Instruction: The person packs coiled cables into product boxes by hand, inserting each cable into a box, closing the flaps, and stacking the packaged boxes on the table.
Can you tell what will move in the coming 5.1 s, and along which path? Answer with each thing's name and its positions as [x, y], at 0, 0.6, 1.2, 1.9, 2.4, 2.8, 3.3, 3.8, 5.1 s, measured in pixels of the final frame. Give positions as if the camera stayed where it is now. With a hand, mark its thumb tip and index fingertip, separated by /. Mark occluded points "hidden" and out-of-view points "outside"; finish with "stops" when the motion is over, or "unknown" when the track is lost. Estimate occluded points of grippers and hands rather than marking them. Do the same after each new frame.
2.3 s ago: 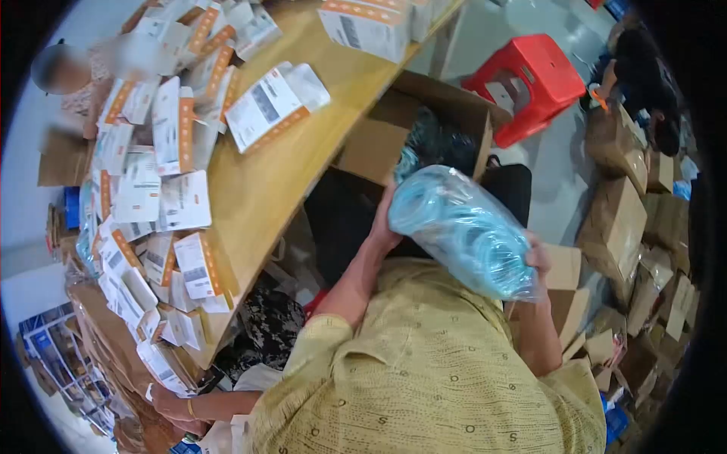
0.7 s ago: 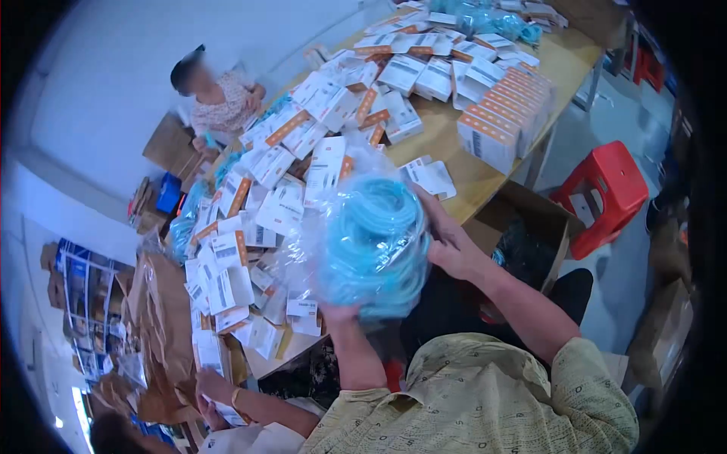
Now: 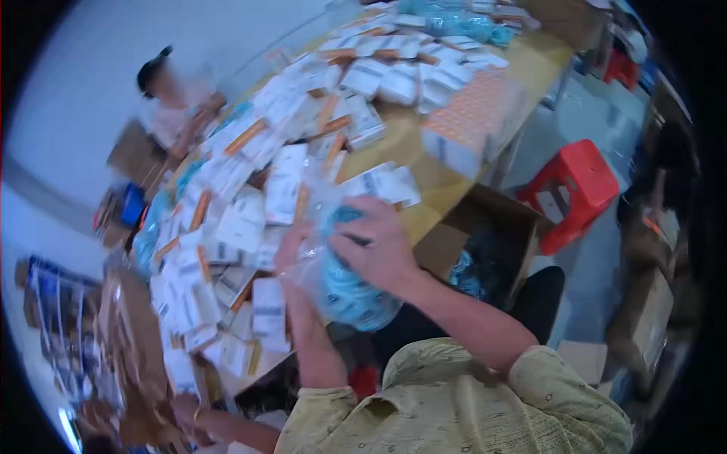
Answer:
clear plastic bag: [346, 259] [347, 256] [339, 259] [329, 268] [405, 155] [341, 72] [346, 78] [349, 82] [397, 33]
bunch of coiled blue cables: [357, 270] [360, 273] [341, 260] [353, 269] [406, 155] [347, 73] [355, 92] [362, 107] [375, 104]
left hand: [322, 246]/[318, 233] [299, 221]/[307, 232] [258, 197]/[275, 213] [260, 227]/[277, 232] [306, 143]/[321, 126] [314, 105]/[318, 82] unknown
right hand: [338, 242]/[337, 230] [334, 235]/[344, 234] [343, 264]/[364, 272] [437, 230]/[431, 224] [463, 152]/[463, 164] [315, 10]/[325, 24] unknown

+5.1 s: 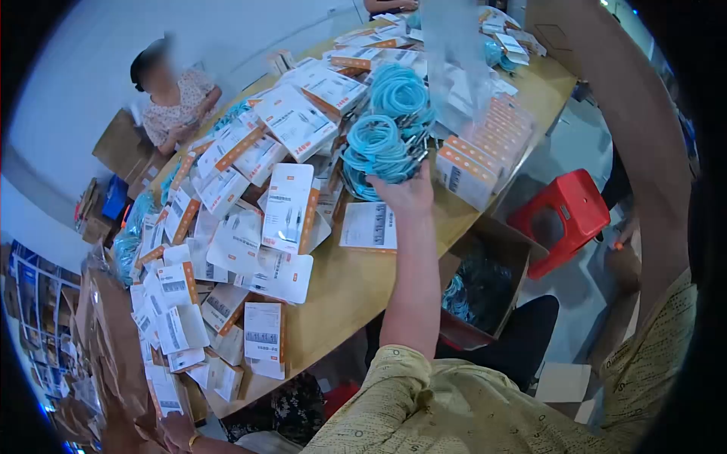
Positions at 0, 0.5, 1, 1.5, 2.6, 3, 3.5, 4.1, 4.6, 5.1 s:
clear plastic bag: [457, 62] [586, 282] [531, 311] [477, 309] hidden hidden hidden hidden hidden hidden
bunch of coiled blue cables: [389, 125] [390, 141] stops
white and orange product box: [369, 226] [369, 226] [369, 226] [369, 226] [369, 226] [388, 224] [418, 250] [467, 354] [452, 348] [467, 336]
coiled blue cable: hidden hidden hidden hidden hidden [385, 142] [479, 250] [494, 332] [483, 314] hidden
left hand: [365, 166]/[383, 141] [539, 331]/[532, 256] [510, 318]/[514, 317] [476, 320]/[480, 305] [443, 314]/[443, 302] [392, 252]/[371, 214] [416, 287]/[410, 236] [482, 351]/[471, 317] [478, 348]/[468, 332] [479, 334]/[477, 306]
right hand: [497, 98]/[488, 71] [582, 198]/[583, 179] [558, 310]/[563, 290] [484, 322]/[482, 315] [395, 178]/[391, 150] [400, 155]/[395, 141] [496, 237]/[479, 240] [492, 318]/[489, 317] [487, 323]/[492, 318] [513, 323]/[521, 309]

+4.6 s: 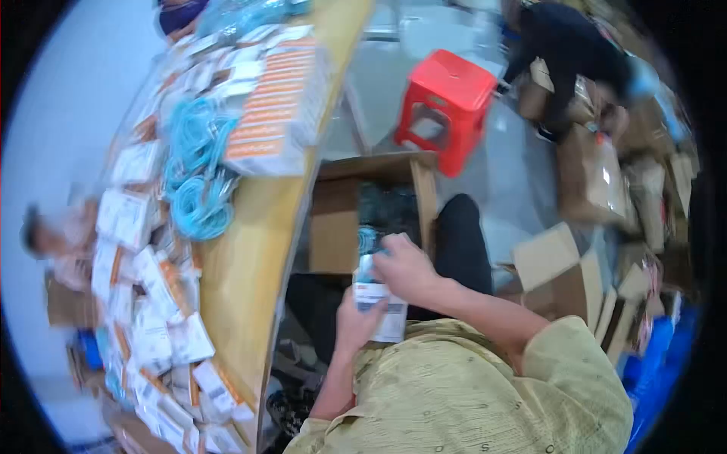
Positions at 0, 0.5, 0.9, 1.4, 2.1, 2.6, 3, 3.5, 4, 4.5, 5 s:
white and orange product box: [378, 309] [380, 293] [400, 297] [409, 316] [419, 323] [417, 326] [417, 326] [399, 320] [322, 285] [255, 175] [259, 169]
left hand: [387, 304]/[371, 291] [374, 293]/[357, 266] [390, 297]/[369, 271] [387, 301]/[387, 290] [404, 301]/[409, 290] [396, 309]/[405, 293] [402, 318]/[411, 299] [387, 315]/[388, 295] [301, 290]/[293, 274] [281, 207]/[260, 190] [185, 280]/[149, 284]
right hand: [378, 276]/[382, 268] [396, 267]/[396, 248] [418, 280]/[416, 259] [414, 284]/[413, 287] [430, 298]/[427, 295] [426, 299]/[422, 299] [431, 309]/[424, 299] [409, 304]/[399, 293] [339, 290]/[328, 262] [265, 190]/[242, 177] [289, 248]/[264, 231]

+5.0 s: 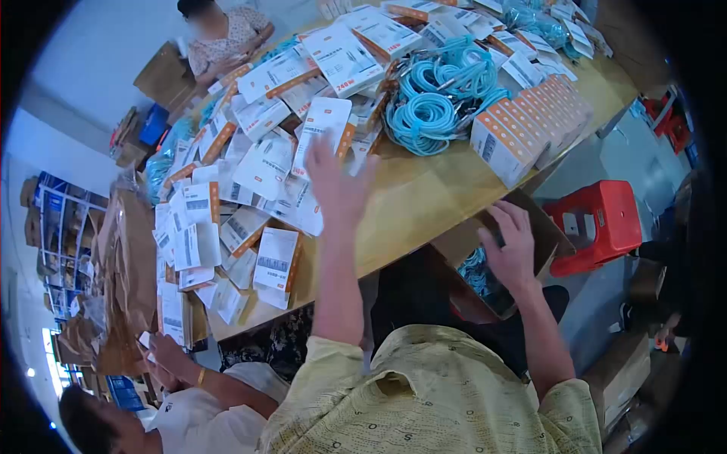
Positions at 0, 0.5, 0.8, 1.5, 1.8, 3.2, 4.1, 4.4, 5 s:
white and orange product box: [324, 134] [297, 132] [339, 160] [481, 309] [487, 328] [490, 338] [498, 346] [498, 350] [498, 352]
coiled blue cable: hidden hidden [447, 64] [521, 287] [520, 312] hidden hidden hidden hidden
left hand: [377, 163]/[335, 132] [310, 152]/[291, 141] [330, 175]/[319, 160] [468, 305]/[478, 281] [478, 324]/[492, 305] [479, 324]/[488, 303] [498, 324]/[507, 316] [494, 320]/[506, 313] [492, 331]/[508, 324]
right hand: [489, 230]/[491, 203] [430, 122]/[423, 105] [474, 65]/[461, 60] [528, 267]/[527, 261] [517, 299]/[515, 289] [511, 332]/[515, 319] [519, 335]/[519, 329] [521, 331]/[518, 327] [517, 343]/[520, 331]

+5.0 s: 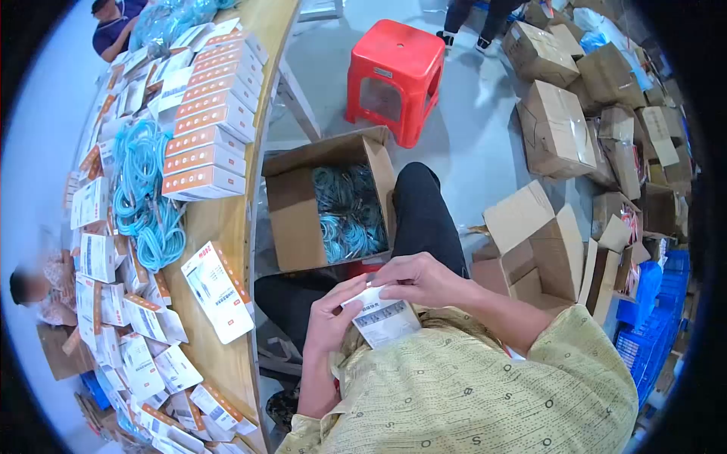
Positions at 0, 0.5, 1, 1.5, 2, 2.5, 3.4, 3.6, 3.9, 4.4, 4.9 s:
white and orange product box: [383, 316] [351, 288] [192, 215] stops
white and orange product box: [217, 292] [217, 292] [219, 279] [211, 309] [219, 311] [220, 316] [344, 315] [346, 314] [344, 316] [347, 306] [348, 309]
coiled blue cable: hidden hidden hidden hidden [87, 280] [264, 277] [312, 285] [313, 293] [316, 285] [329, 266] [327, 281]
left hand: [359, 305]/[365, 284] [314, 302]/[304, 282] [245, 307]/[204, 301] [224, 327]/[195, 329] [236, 344]/[204, 333] [220, 351]/[206, 342] [269, 276]/[312, 272] [274, 282]/[314, 273] [312, 291]/[308, 280] [325, 283]/[316, 266] [332, 288]/[320, 268]
right hand: [385, 294]/[377, 282] [375, 299]/[364, 268] [214, 220]/[186, 206] [177, 262]/[159, 260] [94, 266]/[90, 262] [254, 246]/[247, 240] [300, 287]/[297, 281] [297, 286]/[294, 280] [306, 274]/[300, 261] [349, 268]/[331, 241] [347, 275]/[327, 258]

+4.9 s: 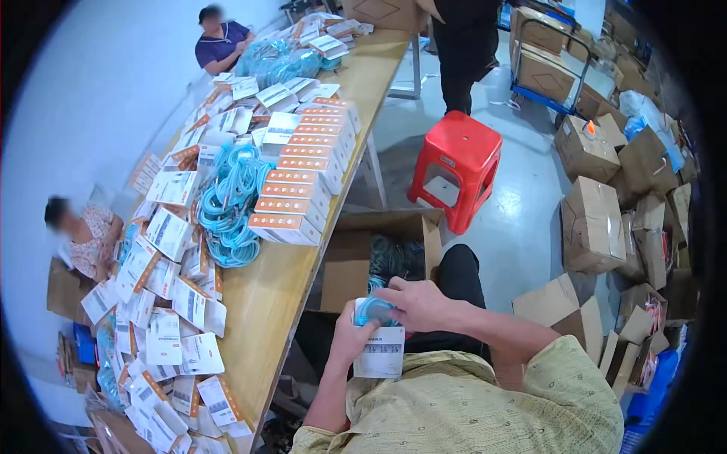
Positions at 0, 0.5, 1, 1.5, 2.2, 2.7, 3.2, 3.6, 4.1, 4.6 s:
white and orange product box: [379, 348] [386, 350] [372, 349] [365, 353] [369, 349] [362, 345] [377, 341] [370, 337] [407, 348] [417, 355]
left hand: [375, 322]/[369, 305] [383, 324]/[377, 306] [345, 314]/[362, 307] [334, 324]/[350, 322] [352, 343]/[349, 329] [351, 342]/[334, 322] [368, 342]/[350, 317] [360, 340]/[341, 317] [379, 339]/[382, 330] [382, 333]/[384, 327]
right hand: [392, 312]/[380, 295] [393, 319]/[385, 315] [359, 319]/[363, 315] [347, 332]/[350, 328] [373, 324]/[366, 325] [365, 330]/[354, 329] [379, 329]/[368, 321] [390, 312]/[374, 289] [416, 332]/[410, 315] [430, 320]/[426, 316]

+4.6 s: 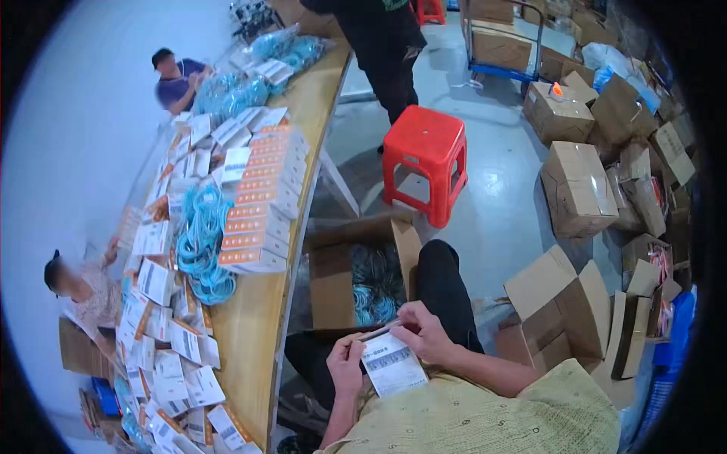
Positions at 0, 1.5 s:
white and orange product box: [392, 362] [358, 363]
left hand: [356, 345]/[358, 339] [335, 352]/[343, 340]
right hand: [396, 328]/[393, 324] [362, 344]/[351, 333]

